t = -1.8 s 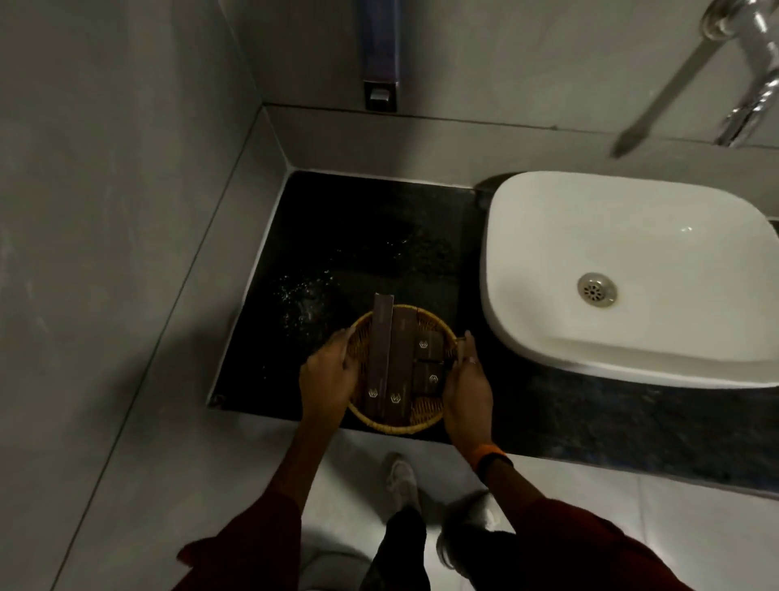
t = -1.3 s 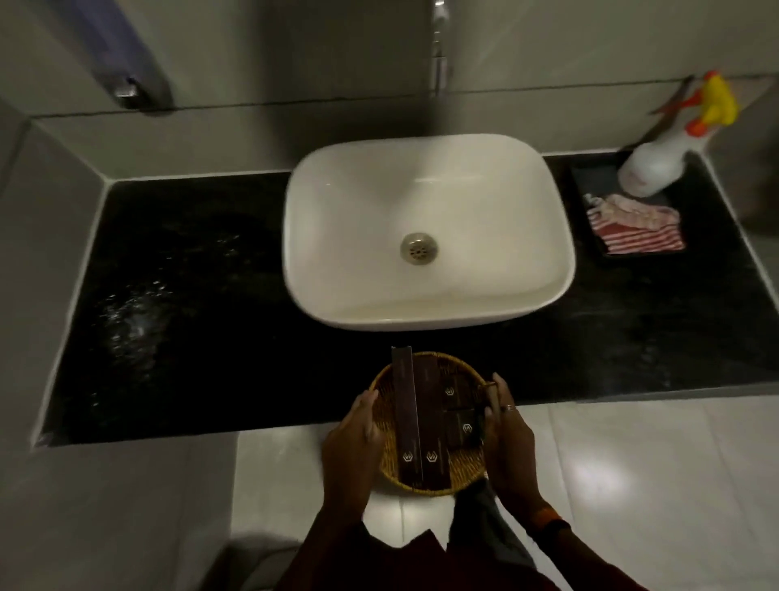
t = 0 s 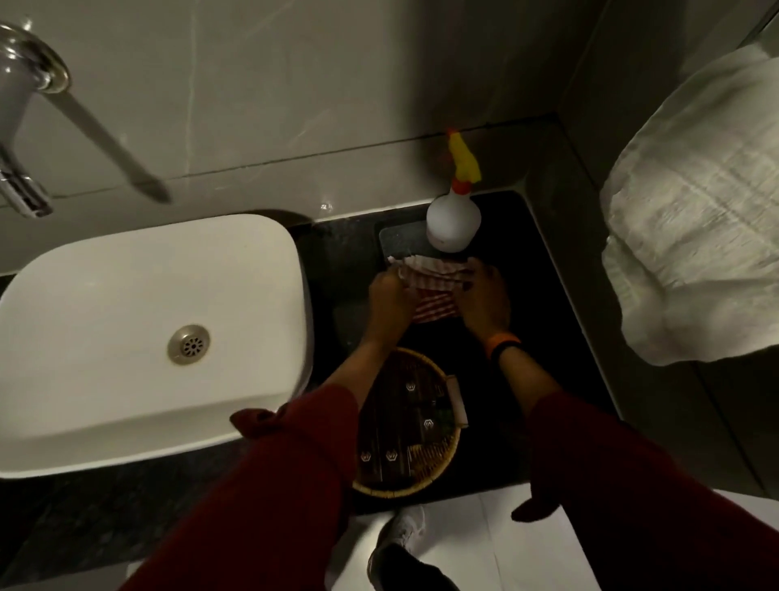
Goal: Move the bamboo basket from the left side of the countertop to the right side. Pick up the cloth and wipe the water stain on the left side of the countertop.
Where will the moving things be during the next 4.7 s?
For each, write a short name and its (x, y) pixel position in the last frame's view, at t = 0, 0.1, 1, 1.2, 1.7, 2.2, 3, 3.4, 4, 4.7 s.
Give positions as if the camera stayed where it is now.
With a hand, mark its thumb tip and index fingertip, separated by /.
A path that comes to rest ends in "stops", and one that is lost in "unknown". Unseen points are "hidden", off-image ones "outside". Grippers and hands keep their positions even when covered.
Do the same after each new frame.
red and white checked cloth: (432, 286) (435, 287) (79, 467) outside outside outside outside outside outside outside
left hand: (413, 288)/(412, 280) (418, 277)/(407, 269) (15, 447)/(45, 412) outside outside outside outside outside outside outside
right hand: (459, 285)/(471, 260) (456, 288)/(472, 262) (80, 494)/(128, 417) outside outside outside/(12, 468) outside outside/(7, 441) outside/(1, 441) outside

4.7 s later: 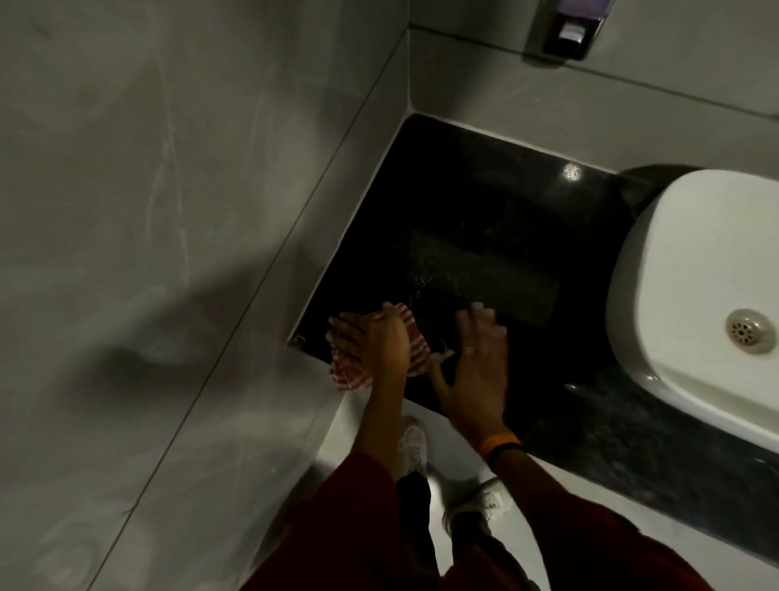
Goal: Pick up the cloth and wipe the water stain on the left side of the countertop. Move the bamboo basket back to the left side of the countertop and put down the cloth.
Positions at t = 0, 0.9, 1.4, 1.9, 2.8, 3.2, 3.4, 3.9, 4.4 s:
red and white checked cloth: (377, 347) (477, 400) (490, 332) (447, 270) (502, 213) stops
left hand: (386, 307)/(345, 315) (378, 292)/(360, 263) (374, 289)/(358, 262) (371, 289)/(361, 259) (370, 288)/(361, 259) (373, 289)/(359, 260) (422, 321)/(402, 288) outside outside
right hand: (430, 355)/(464, 312) (455, 373)/(454, 384) (455, 344)/(473, 308) (415, 289)/(415, 257) (481, 229)/(473, 201) (462, 272)/(473, 237) (500, 395)/(530, 355) outside outside

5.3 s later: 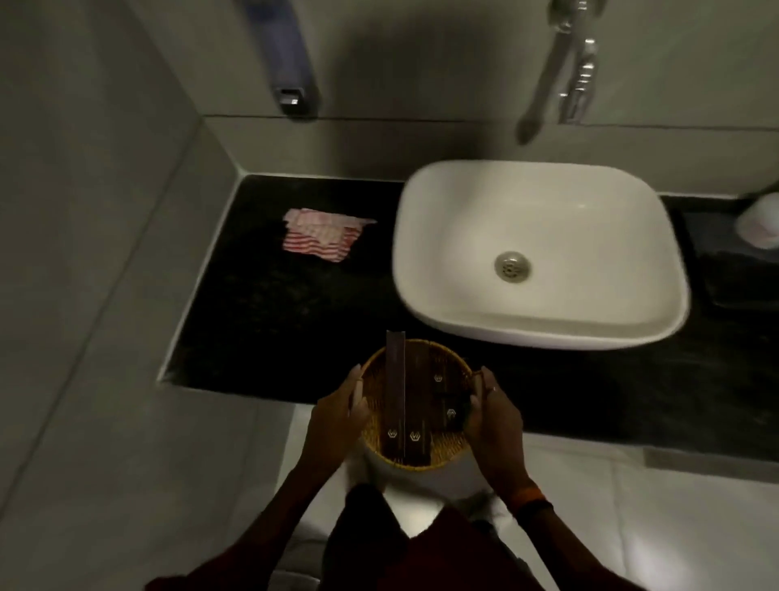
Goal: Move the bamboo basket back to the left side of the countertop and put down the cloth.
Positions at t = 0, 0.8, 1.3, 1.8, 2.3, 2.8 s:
round bamboo basket with brown boxes: (415, 405) (320, 339) (320, 339) (320, 339) hidden hidden
red and white checked cloth: (323, 233) (323, 233) (328, 233) (450, 224) outside outside
left hand: (369, 396)/(375, 367) (269, 270)/(266, 258) (315, 226)/(317, 223) (432, 216)/(437, 200) outside/(761, 233) (776, 252)/(741, 236)
right hand: (476, 397)/(471, 376) (348, 277)/(368, 267) (339, 231)/(342, 239) (477, 238)/(485, 221) outside outside

